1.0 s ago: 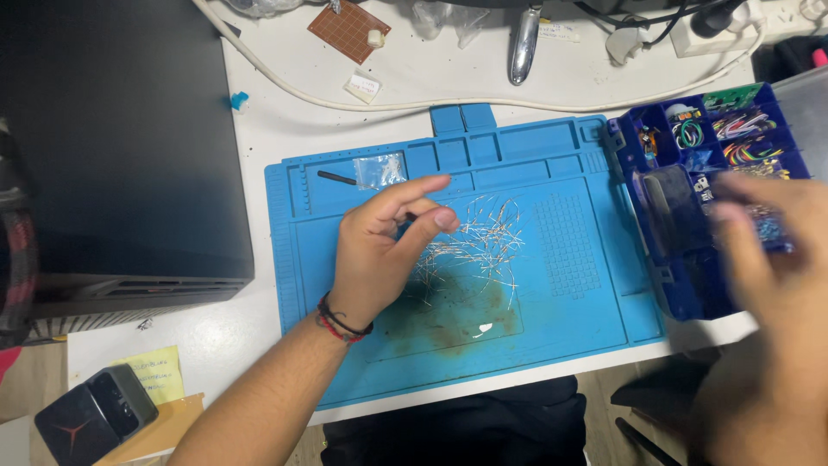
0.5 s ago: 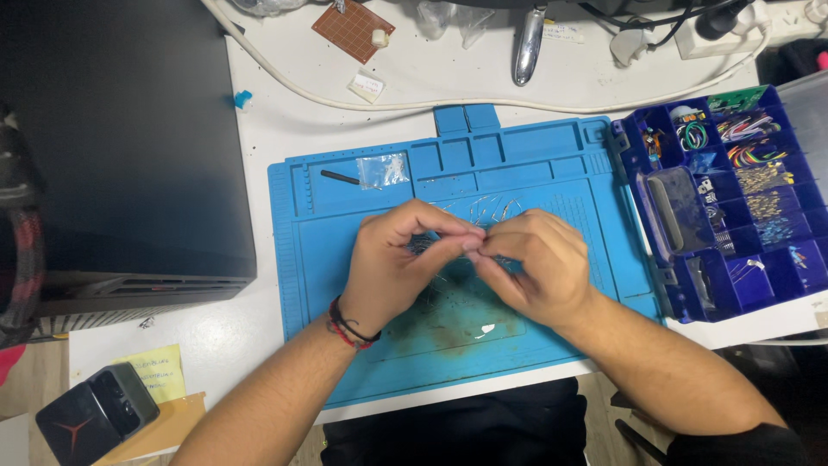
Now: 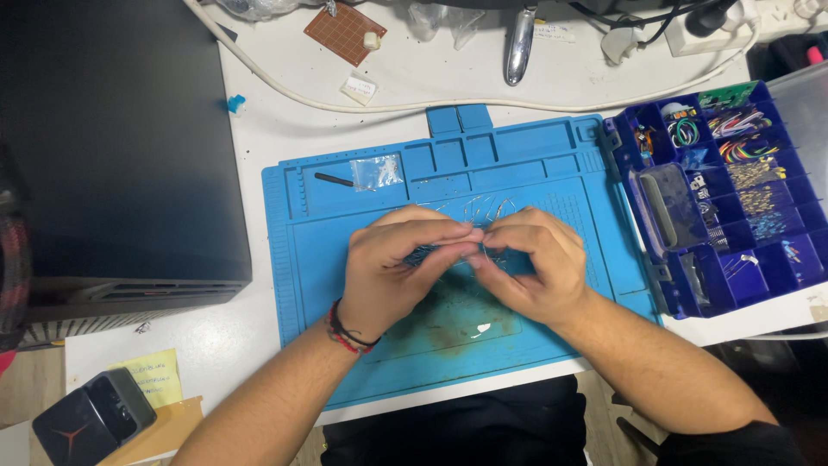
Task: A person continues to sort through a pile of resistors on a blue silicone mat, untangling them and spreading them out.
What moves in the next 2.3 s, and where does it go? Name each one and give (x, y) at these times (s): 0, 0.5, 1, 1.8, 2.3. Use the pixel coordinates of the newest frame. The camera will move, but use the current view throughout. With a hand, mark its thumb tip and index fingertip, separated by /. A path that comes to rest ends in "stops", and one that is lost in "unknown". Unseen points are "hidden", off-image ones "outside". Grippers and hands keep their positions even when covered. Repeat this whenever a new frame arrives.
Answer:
right hand: (469, 249)/(483, 242) (478, 249)/(483, 247) (483, 244)/(489, 248) (489, 243)/(495, 241) (489, 240)/(495, 237)

